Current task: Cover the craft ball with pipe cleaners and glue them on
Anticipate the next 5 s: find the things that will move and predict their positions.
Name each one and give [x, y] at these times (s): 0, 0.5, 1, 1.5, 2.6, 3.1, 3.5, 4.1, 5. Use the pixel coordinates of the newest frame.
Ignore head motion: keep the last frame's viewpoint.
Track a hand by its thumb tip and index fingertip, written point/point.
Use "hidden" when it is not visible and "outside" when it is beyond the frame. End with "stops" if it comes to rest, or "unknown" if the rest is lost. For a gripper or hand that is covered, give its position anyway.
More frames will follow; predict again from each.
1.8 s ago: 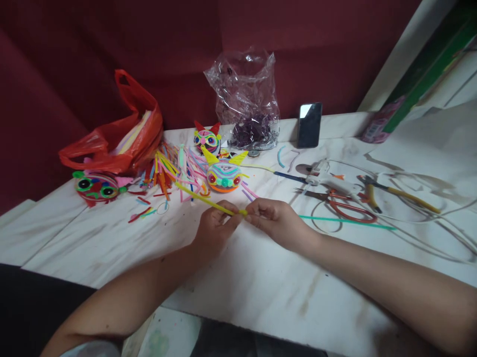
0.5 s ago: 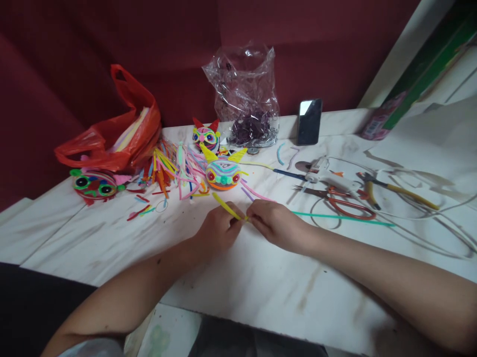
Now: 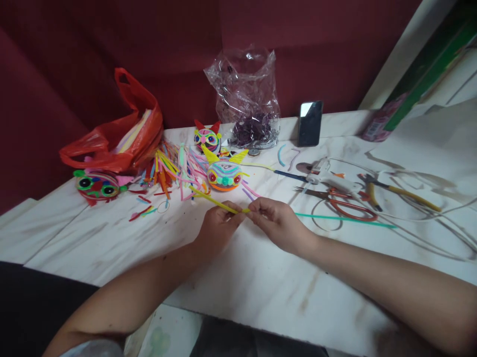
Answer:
yellow pipe cleaner: [227, 207] [228, 208] [233, 207] [230, 205] [238, 216] [232, 208] [232, 208] [232, 206] [238, 214]

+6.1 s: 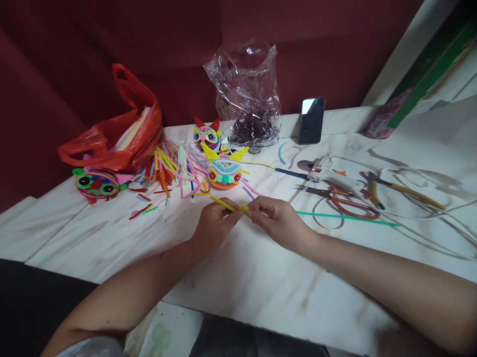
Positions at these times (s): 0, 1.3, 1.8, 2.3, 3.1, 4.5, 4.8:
yellow pipe cleaner: [233, 208] [238, 214] [236, 208] [239, 213] [241, 214] [243, 207] [244, 210]

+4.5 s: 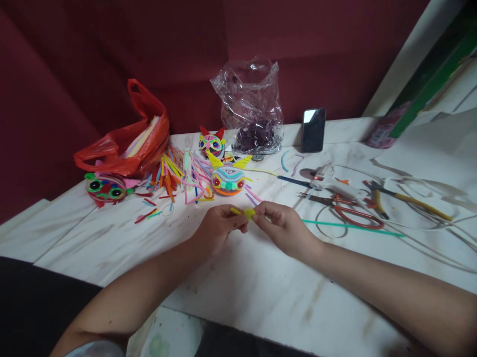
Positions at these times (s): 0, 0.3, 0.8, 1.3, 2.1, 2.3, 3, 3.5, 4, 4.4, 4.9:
yellow pipe cleaner: [247, 213] [248, 217] [246, 215] [244, 226] [246, 225] [244, 219] [245, 214] [247, 221] stops
left hand: [251, 217]/[245, 220] [250, 221]/[244, 227] [250, 219]/[245, 226] [246, 229]/[242, 235] [249, 228]/[237, 233] [248, 224]/[238, 228] [246, 216]/[240, 223] [246, 222]/[241, 231] [243, 225]/[241, 230] [248, 219]/[243, 225] [246, 225]/[242, 232]
right hand: [252, 216]/[252, 225] [255, 221]/[254, 230] [255, 219]/[254, 228] [252, 226]/[248, 229] [253, 216]/[253, 222] [248, 222]/[250, 226] [249, 219]/[248, 226] [251, 224]/[256, 234] [247, 224]/[253, 231] [252, 220]/[255, 230] [251, 221]/[251, 227]

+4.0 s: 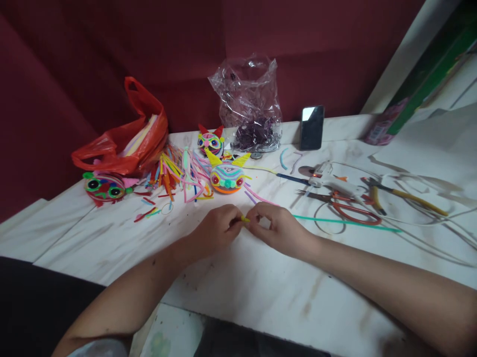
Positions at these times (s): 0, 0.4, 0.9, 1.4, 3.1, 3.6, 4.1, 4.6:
yellow pipe cleaner: [245, 219] [246, 214] [245, 217] [250, 227] [249, 222] [244, 215] [234, 209] [232, 209]
white hot glue gun: [329, 178] [329, 178] [329, 178] [329, 178] hidden [363, 147] [308, 190] [296, 223]
left hand: [242, 222]/[240, 228] [247, 216]/[242, 223] [245, 222]/[241, 229] [251, 228]/[243, 229] [249, 222]/[244, 227] [247, 215]/[239, 221] [234, 209]/[230, 214] [233, 210]/[228, 211]

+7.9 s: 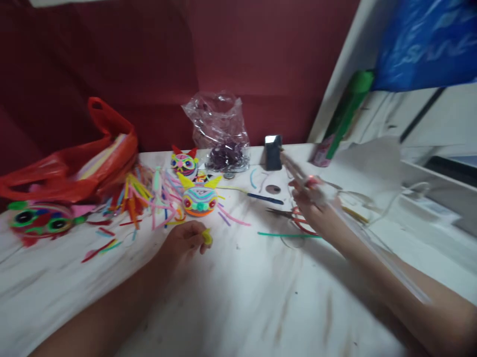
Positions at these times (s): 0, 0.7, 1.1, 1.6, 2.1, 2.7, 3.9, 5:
yellow pipe cleaner: [207, 238] [213, 240] [215, 246] [217, 248] [218, 241] [218, 245] [214, 236] hidden
white hot glue gun: [307, 185] [291, 196] [291, 201] [291, 201] [291, 201] [291, 201] [291, 201] [286, 184]
left hand: [211, 238]/[204, 243] [214, 242]/[208, 245] [216, 249]/[211, 249] [221, 247]/[214, 252] [216, 242]/[212, 250] [214, 249]/[211, 254] [213, 236]/[209, 241] [196, 220]/[197, 224]
right hand: [295, 191]/[293, 187] [288, 199]/[284, 200] [227, 232]/[219, 237] [228, 243]/[221, 251] [216, 244]/[219, 246] [215, 245]/[224, 245] [240, 220]/[237, 216] [284, 195]/[280, 192]

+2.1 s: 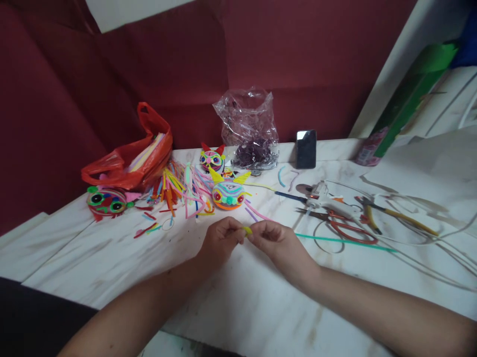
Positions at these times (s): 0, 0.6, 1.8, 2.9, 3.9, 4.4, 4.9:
white hot glue gun: [326, 198] [326, 198] [326, 198] [324, 179] [277, 178] [285, 186] [287, 199]
striped craft ball with yellow ears: [228, 194] [228, 194] [228, 194] [225, 196] [227, 193] [243, 209] [249, 215]
left hand: [245, 233]/[241, 239] [242, 239]/[239, 243] [241, 226]/[237, 232] [226, 211]/[226, 214] [207, 192]/[207, 196] unknown
right hand: [247, 233]/[248, 237] [244, 235]/[253, 237] [268, 214]/[264, 210] [320, 191]/[314, 189] [267, 182]/[264, 183] [266, 194]/[260, 196] unknown

